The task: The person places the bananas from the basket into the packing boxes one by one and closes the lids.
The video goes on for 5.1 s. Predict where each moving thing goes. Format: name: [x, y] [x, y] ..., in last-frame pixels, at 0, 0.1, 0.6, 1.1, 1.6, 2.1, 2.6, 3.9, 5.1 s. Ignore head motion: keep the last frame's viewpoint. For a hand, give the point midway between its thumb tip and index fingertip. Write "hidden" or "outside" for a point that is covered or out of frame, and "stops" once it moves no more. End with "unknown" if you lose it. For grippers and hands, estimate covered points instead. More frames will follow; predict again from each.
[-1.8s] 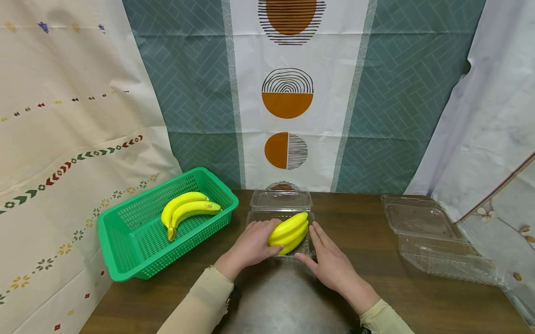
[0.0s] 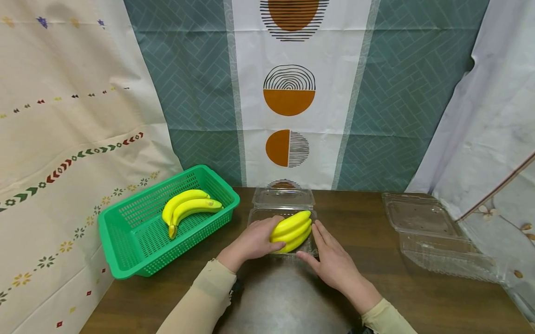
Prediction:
left hand: [284, 234] [284, 234] [287, 232] [284, 226] [276, 218] [271, 213] [266, 210] stops

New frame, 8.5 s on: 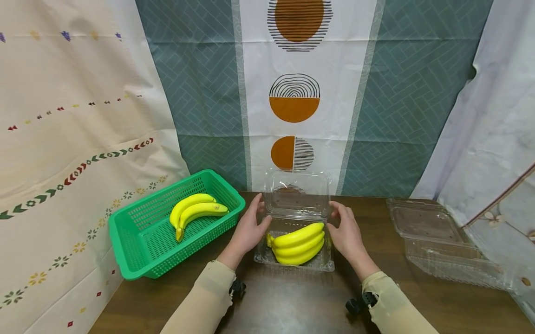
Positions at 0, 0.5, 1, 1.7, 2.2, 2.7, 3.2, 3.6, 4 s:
left hand: [264, 206] [265, 205] [264, 201] [261, 203] [262, 206] [263, 210] [265, 215] [266, 220] [267, 226]
right hand: [328, 214] [328, 212] [331, 206] [334, 208] [335, 212] [336, 214] [335, 216] [335, 219] [333, 224]

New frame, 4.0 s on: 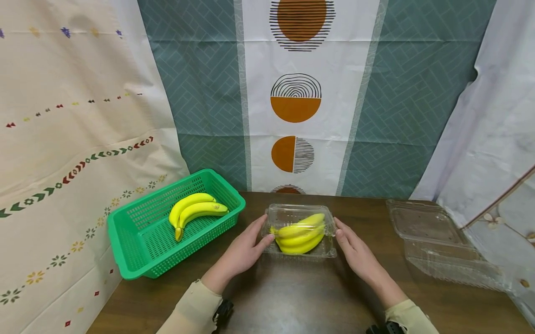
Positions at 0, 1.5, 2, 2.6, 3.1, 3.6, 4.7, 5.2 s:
left hand: [268, 226] [269, 235] [268, 234] [265, 233] [263, 234] [262, 239] [260, 250] [260, 249]
right hand: [333, 224] [328, 235] [328, 235] [330, 233] [330, 235] [332, 236] [332, 253] [334, 254]

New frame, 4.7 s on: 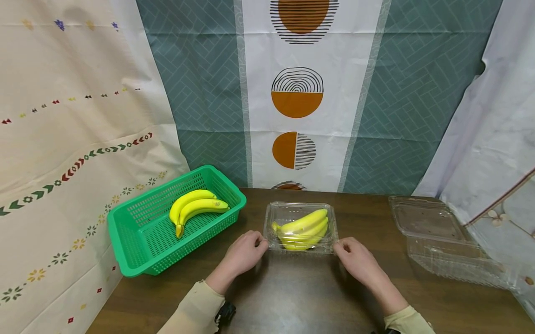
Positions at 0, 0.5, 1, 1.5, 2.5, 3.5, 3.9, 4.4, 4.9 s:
left hand: [261, 247] [261, 247] [261, 246] [262, 247] [261, 247] [263, 233] [263, 228] [267, 226] [276, 232]
right hand: [334, 251] [335, 252] [334, 252] [335, 252] [336, 254] [334, 235] [332, 231] [322, 234] [320, 240]

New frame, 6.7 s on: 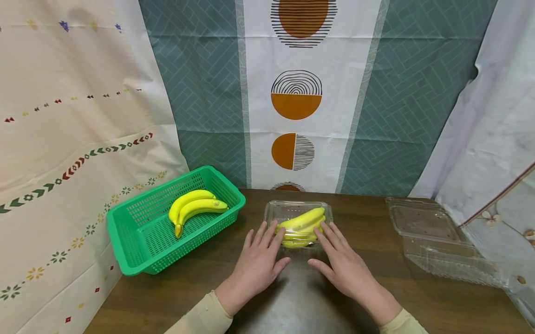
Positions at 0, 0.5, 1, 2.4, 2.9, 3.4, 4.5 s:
bunch of yellow bananas: [299, 228] [297, 225] [295, 221] [287, 210] [286, 207] [284, 205] [284, 202]
clear plastic clamshell box: [298, 225] [297, 222] [294, 218] [286, 208] [285, 205] [283, 203] [283, 201]
left hand: [285, 245] [284, 242] [280, 236] [273, 221] unknown
right hand: [310, 246] [309, 242] [305, 236] [295, 223] unknown

